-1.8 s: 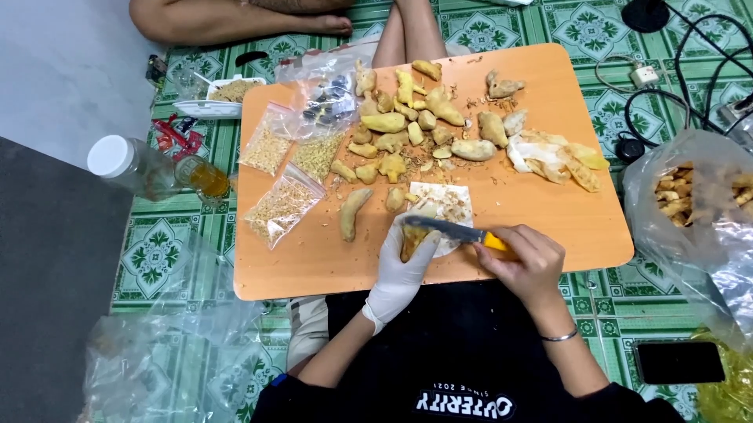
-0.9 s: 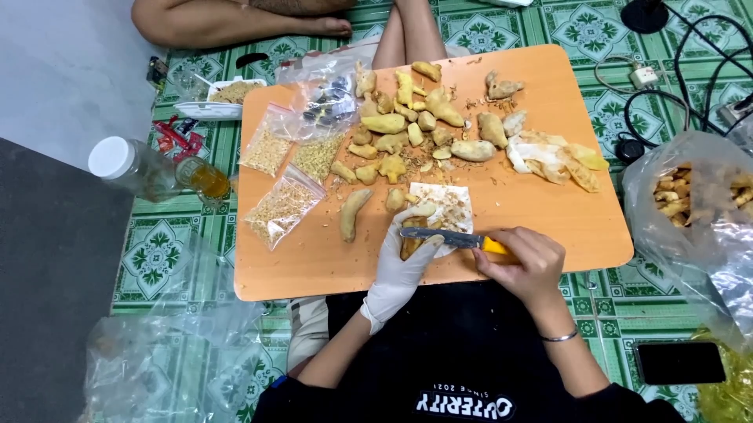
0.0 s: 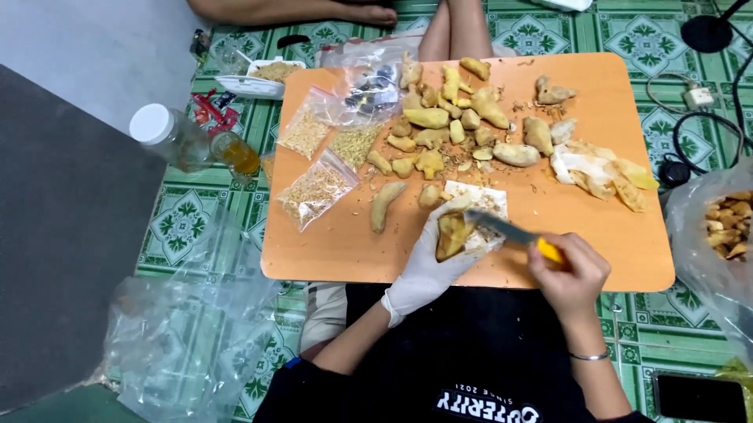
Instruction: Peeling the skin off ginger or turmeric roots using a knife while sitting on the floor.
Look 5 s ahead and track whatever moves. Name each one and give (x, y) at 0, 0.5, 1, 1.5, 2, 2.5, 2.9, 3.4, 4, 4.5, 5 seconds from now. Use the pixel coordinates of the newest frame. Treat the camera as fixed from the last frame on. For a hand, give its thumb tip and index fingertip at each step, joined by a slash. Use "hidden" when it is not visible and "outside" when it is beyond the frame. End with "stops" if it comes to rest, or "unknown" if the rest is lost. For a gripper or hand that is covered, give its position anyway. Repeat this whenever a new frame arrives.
yellow-handled knife: (524, 237) (501, 244) (500, 241) (507, 239) (504, 242) (503, 242) (516, 233) (501, 245) (501, 238) (530, 212) (514, 264)
partly peeled ginger root: (451, 235) (448, 237) (447, 235) (449, 237) (448, 234) (446, 235) (449, 231) (443, 234) (436, 234) (444, 226) (436, 214)
left hand: (480, 253)/(458, 208) (474, 250)/(456, 213) (474, 249)/(456, 213) (481, 252)/(462, 213) (479, 247)/(458, 212) (481, 244)/(456, 211) (485, 238)/(459, 208) (483, 248)/(453, 209) (471, 240)/(441, 212) (474, 240)/(452, 204) (442, 226)/(442, 198)
right hand: (529, 243)/(540, 242) (505, 252)/(522, 244) (506, 250)/(521, 244) (511, 243)/(528, 241) (508, 249)/(527, 245) (508, 247)/(526, 244) (518, 242)/(532, 242) (507, 250)/(526, 246) (508, 245)/(521, 242) (529, 229)/(551, 223) (537, 288)/(533, 297)

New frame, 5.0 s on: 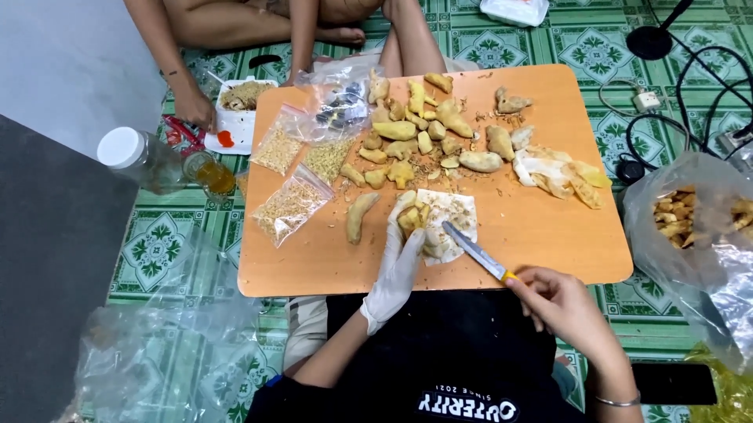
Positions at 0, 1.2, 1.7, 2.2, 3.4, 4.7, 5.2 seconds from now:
yellow-handled knife: (491, 266) (485, 222) (478, 227) (477, 238) (468, 247) stops
partly peeled ginger root: (413, 222) (418, 227) (427, 229) stops
left hand: (419, 233)/(418, 206) (426, 245)/(422, 211) (434, 245)/(424, 199) (432, 249)/(422, 205) (429, 263)/(423, 206) (435, 260)/(439, 225) (441, 256)/(444, 242)
right hand: (514, 288)/(510, 297) (497, 240)/(497, 230) (492, 240)/(490, 228) (483, 248)/(486, 240) (482, 253)/(482, 242) stops

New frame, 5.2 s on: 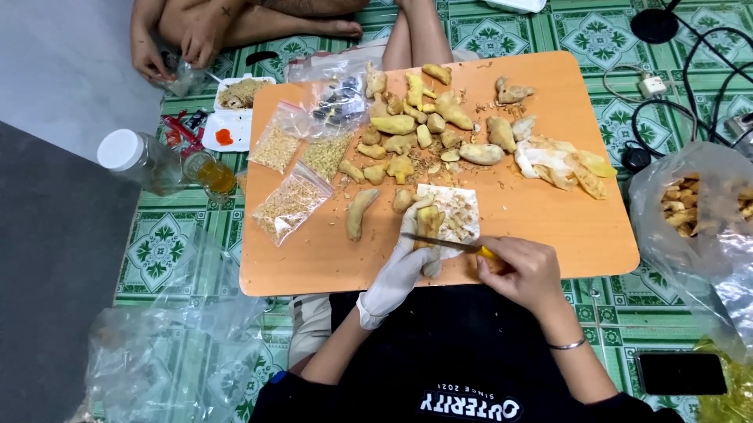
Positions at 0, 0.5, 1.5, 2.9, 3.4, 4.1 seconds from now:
left hand: (440, 257)/(443, 243) (432, 265)/(425, 216) (432, 264)/(437, 241) (437, 265)/(436, 223) (438, 266)/(444, 239) (436, 270)/(427, 214)

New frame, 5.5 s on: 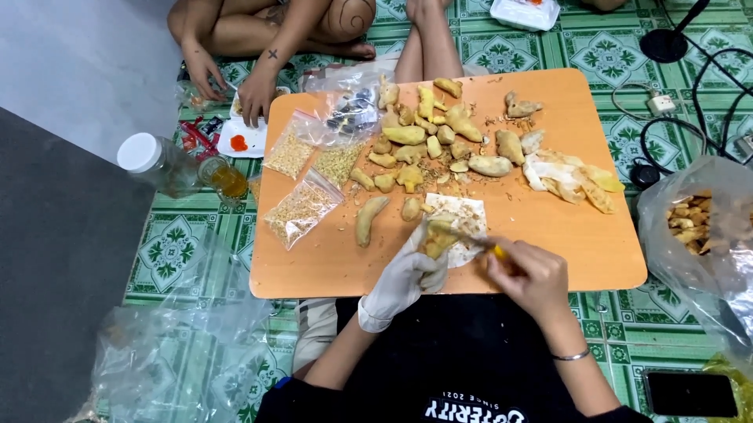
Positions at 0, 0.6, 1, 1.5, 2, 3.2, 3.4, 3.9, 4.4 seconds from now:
yellow-handled knife: (482, 243) (518, 240) (474, 278) (552, 263) (539, 258) (490, 235) (475, 250) (476, 245) (485, 245)
partly peeled ginger root: (439, 239) (420, 233) (417, 231) (431, 233) (433, 233) (426, 231) stops
left hand: (435, 268)/(445, 214) (432, 260)/(421, 199) (427, 258)/(412, 208) (434, 256)/(431, 205) (438, 255)/(432, 220) (416, 214)/(436, 237) (399, 220)/(435, 238) (395, 214)/(428, 247) (382, 210)/(424, 244)
right hand: (491, 254)/(492, 243) (527, 267)/(524, 259) (487, 300)/(488, 320) (566, 299)/(570, 329) (555, 289)/(556, 309) (498, 247)/(502, 237) (487, 255)/(497, 249) (493, 253)/(499, 246) (492, 252)/(501, 245)

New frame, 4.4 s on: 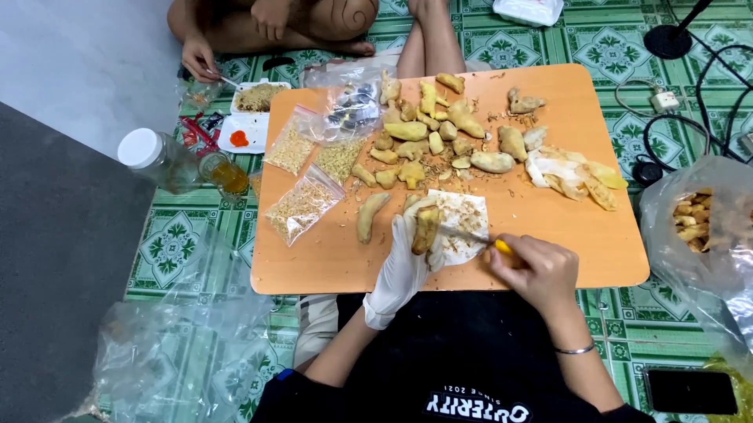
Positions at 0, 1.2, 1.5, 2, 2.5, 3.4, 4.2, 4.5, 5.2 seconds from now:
partly peeled ginger root: (425, 229) (431, 234) (434, 236) (433, 239) (436, 234) (437, 235) (444, 234) (440, 237) (435, 236)
left hand: (384, 206)/(427, 240) (461, 248)/(438, 215) (460, 252)/(437, 216) (461, 251)/(440, 218) (457, 250)/(438, 213) (460, 248)/(441, 212) (466, 252)/(448, 205) (465, 244)/(445, 208) (465, 243)/(442, 212)

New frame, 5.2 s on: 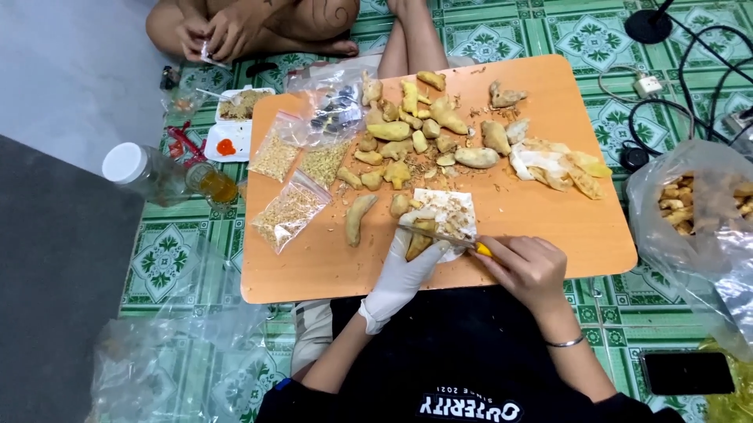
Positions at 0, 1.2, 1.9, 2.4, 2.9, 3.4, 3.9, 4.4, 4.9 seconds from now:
yellow-handled knife: (461, 242) (480, 226) (539, 231) (458, 240) (462, 246) (458, 246) (461, 248) (497, 197) (486, 233)
left hand: (449, 243)/(426, 213) (438, 236)/(421, 204) (445, 255)/(431, 208) (439, 242)/(423, 222) (456, 252)/(433, 217) (452, 252)/(432, 220) (445, 248)/(434, 227) (434, 242)/(426, 211) (429, 236)/(419, 205)
right hand: (481, 251)/(483, 241) (498, 242)/(504, 237) (558, 259)/(565, 242) (481, 243)/(479, 233) (477, 251)/(477, 241) (475, 251)/(479, 244) (475, 254)/(480, 246) (513, 227)/(522, 211) (511, 259)/(505, 247)

